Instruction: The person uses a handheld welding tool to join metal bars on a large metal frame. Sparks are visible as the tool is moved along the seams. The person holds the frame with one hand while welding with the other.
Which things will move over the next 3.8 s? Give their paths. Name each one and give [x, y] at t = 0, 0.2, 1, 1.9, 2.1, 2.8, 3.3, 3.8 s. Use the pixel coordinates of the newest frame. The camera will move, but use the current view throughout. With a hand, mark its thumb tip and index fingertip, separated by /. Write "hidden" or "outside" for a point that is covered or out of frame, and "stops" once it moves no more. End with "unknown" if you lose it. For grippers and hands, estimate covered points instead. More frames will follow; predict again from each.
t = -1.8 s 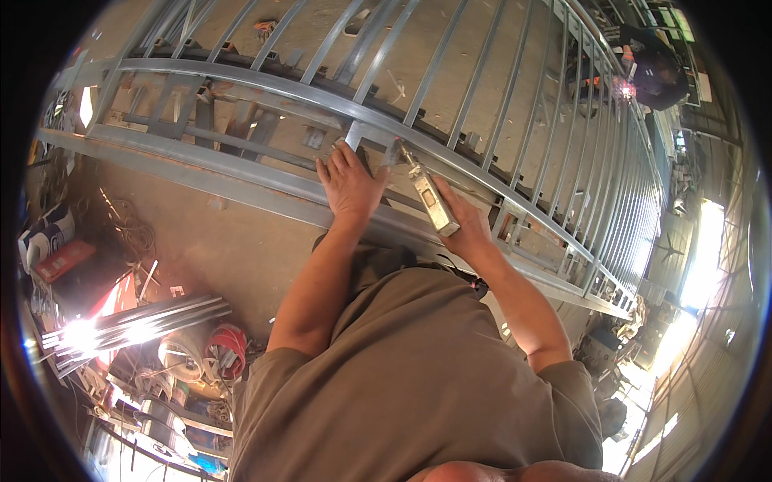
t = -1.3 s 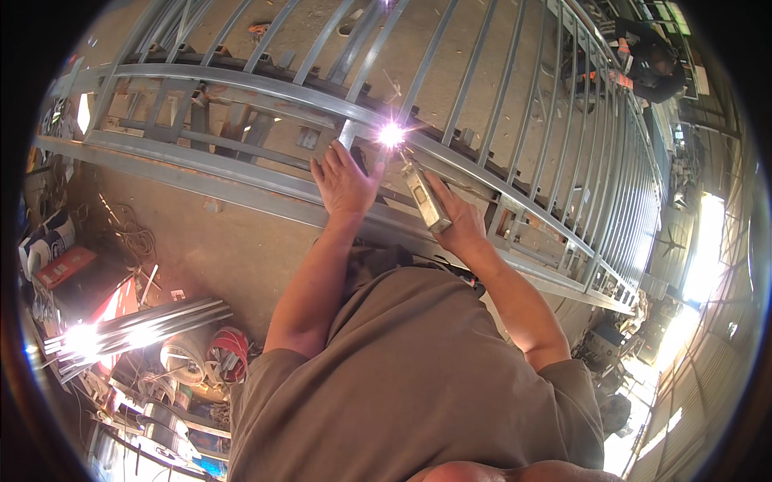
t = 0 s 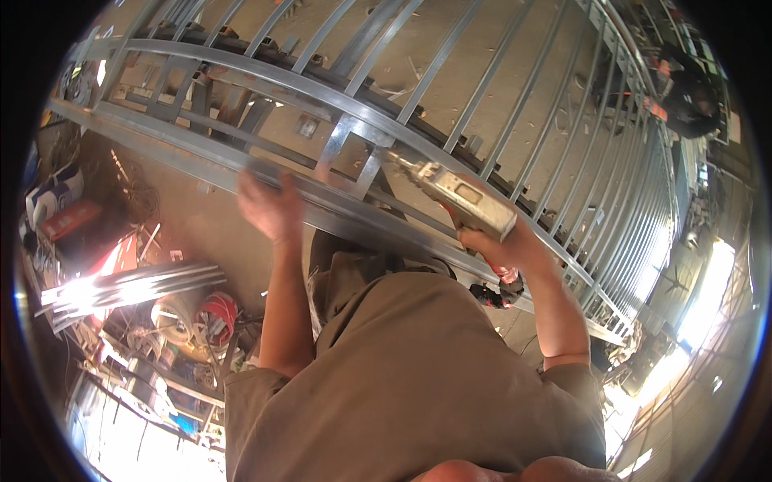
silver handheld welding gun with red-wrapped cable: [466, 199] [423, 182] [396, 180] [400, 182] [403, 182] [440, 199] stops
left hand: [285, 172]/[245, 174] [241, 187]/[252, 194] [237, 190]/[248, 201] stops
right hand: [463, 238]/[454, 185] [432, 216]/[416, 190] [406, 210]/[386, 195] [409, 212]/[394, 196] [412, 214]/[400, 200] [451, 232]/[434, 206] stops

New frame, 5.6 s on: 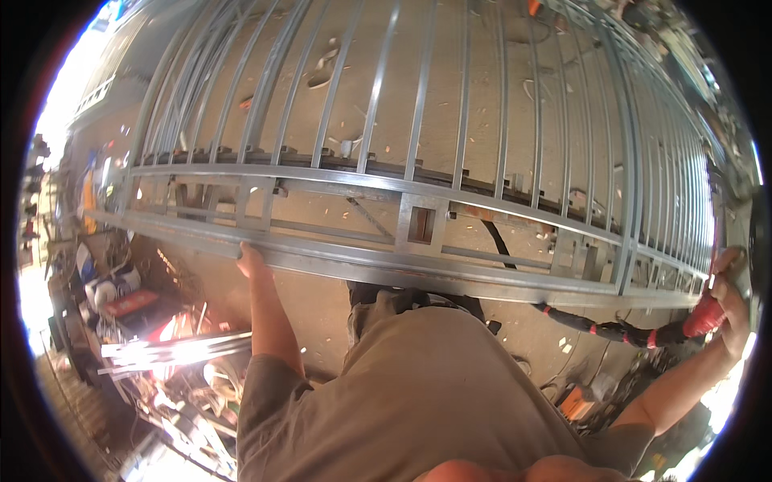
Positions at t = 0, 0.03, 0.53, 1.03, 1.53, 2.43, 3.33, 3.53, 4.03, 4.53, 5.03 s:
silver handheld welding gun with red-wrapped cable: [716, 289] [712, 268] [452, 125] [429, 146] [430, 150] [430, 151] [454, 153] [482, 157] [480, 165] stops
left hand: [240, 236]/[242, 246] [242, 239]/[242, 250] [364, 145]/[354, 138] [376, 166]/[366, 160] [375, 165]/[364, 158] [374, 167]/[368, 153] [370, 161]/[362, 152] [398, 146]/[386, 139] [419, 170]/[405, 162] stops
right hand: [708, 282]/[712, 258] [703, 259]/[705, 233] [473, 149]/[453, 140] [446, 162]/[429, 160] [446, 166]/[428, 167] [445, 166]/[422, 162] [470, 170]/[457, 167] [497, 175]/[486, 173] [496, 182]/[481, 180] [491, 183]/[473, 179] [492, 182]/[473, 178]

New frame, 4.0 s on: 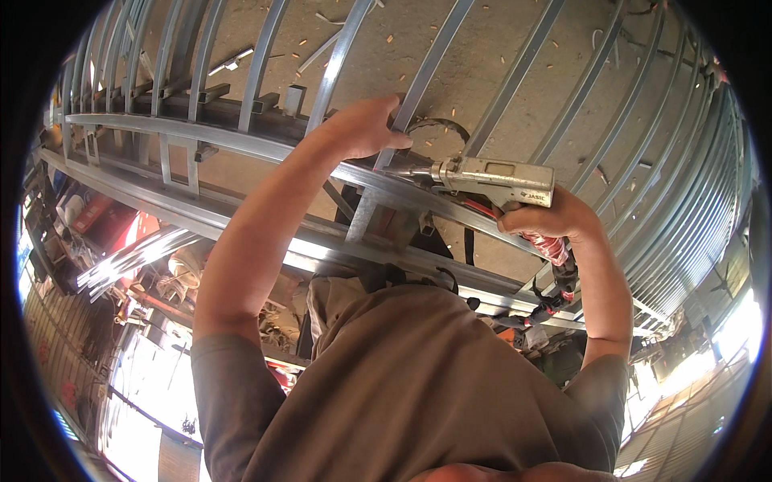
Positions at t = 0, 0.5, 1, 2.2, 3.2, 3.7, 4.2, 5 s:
silver handheld welding gun with red-wrapped cable: [497, 181] [489, 180] [488, 182] [548, 204] [530, 206] [532, 208] [535, 210] [570, 222]
left hand: [408, 143]/[393, 113] [409, 145]/[393, 115] [407, 147]/[395, 111] [436, 106]/[418, 80] [460, 168]/[440, 138] [460, 169]/[440, 145] [460, 169]/[440, 145] [412, 155]/[390, 133]
right hand: [505, 227]/[489, 198] [498, 227]/[480, 188] [499, 228]/[480, 187] [546, 249]/[538, 229] [537, 248]/[524, 219] [538, 250]/[524, 219] [540, 251]/[526, 223] [558, 264]/[549, 240]

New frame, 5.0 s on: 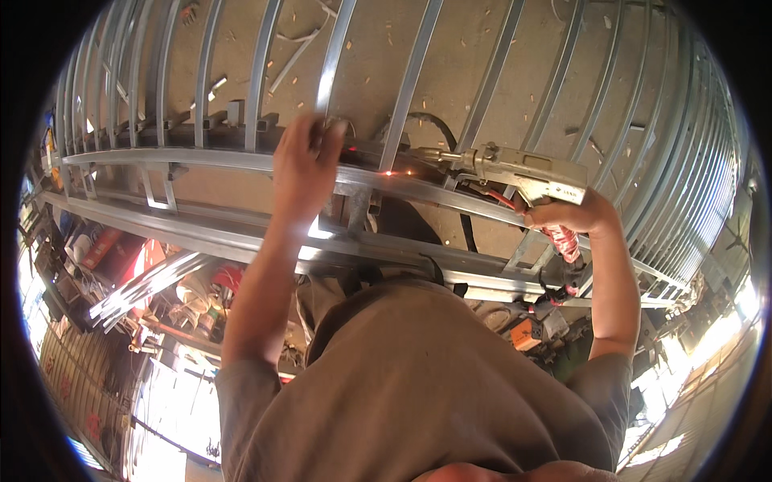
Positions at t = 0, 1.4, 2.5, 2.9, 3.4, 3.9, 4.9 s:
silver handheld welding gun with red-wrapped cable: [533, 175] [360, 236] [373, 244] [408, 262] [407, 254] [407, 255] [425, 280]
left hand: [346, 138]/[325, 123] [359, 206]/[325, 172] [363, 209]/[329, 173] [362, 208]/[328, 174] [362, 208]/[328, 174] [360, 207]/[327, 174] [353, 205]/[321, 174]
right hand: [527, 223]/[514, 200] [376, 256]/[356, 219] [383, 257]/[369, 221] [415, 278]/[408, 242] [418, 274]/[408, 237] [416, 275]/[409, 236] [431, 299]/[423, 259]

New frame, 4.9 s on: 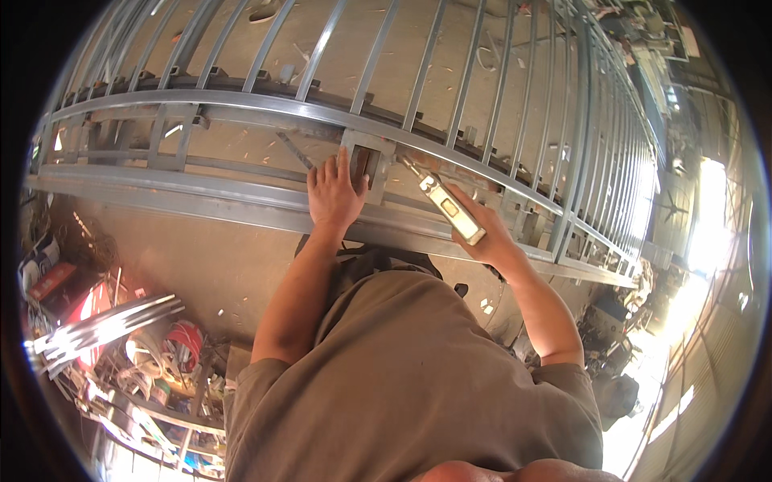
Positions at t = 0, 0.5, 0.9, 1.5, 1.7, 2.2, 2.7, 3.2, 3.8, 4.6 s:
silver handheld welding gun with red-wrapped cable: [450, 208] [421, 182] [400, 176] [403, 178] [405, 178] [409, 178] [443, 187] [444, 188] [446, 189] [456, 191]
left hand: [363, 179]/[340, 147] [231, 213]/[235, 231] stops
right hand: [455, 232]/[448, 183] [440, 211]/[412, 194] [417, 205]/[396, 193] [420, 207]/[401, 197] [421, 208]/[406, 199] [424, 207]/[407, 196] [460, 213]/[445, 205] [458, 215]/[447, 207] [460, 216]/[450, 207] [472, 220]/[459, 210]

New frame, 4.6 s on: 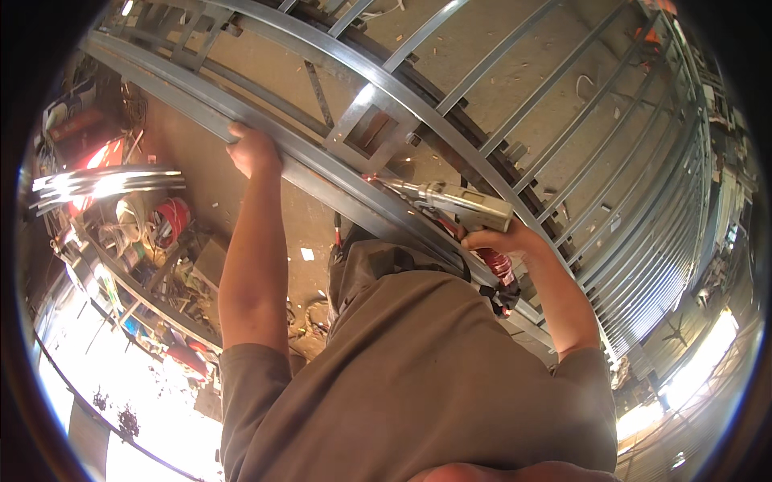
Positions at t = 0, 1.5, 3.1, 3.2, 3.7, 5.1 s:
silver handheld welding gun with red-wrapped cable: [467, 205] [593, 214] [552, 181] [552, 181] [555, 184] [570, 216]
left hand: [232, 124]/[237, 146] [479, 129]/[472, 106] [487, 142]/[474, 121] [484, 142]/[472, 119] [484, 142]/[470, 118] [514, 170]/[512, 144]
right hand: [466, 245]/[460, 226] [591, 238]/[576, 214] [550, 205]/[536, 188] [550, 206]/[536, 188] [554, 209]/[539, 192] [570, 239]/[557, 224]

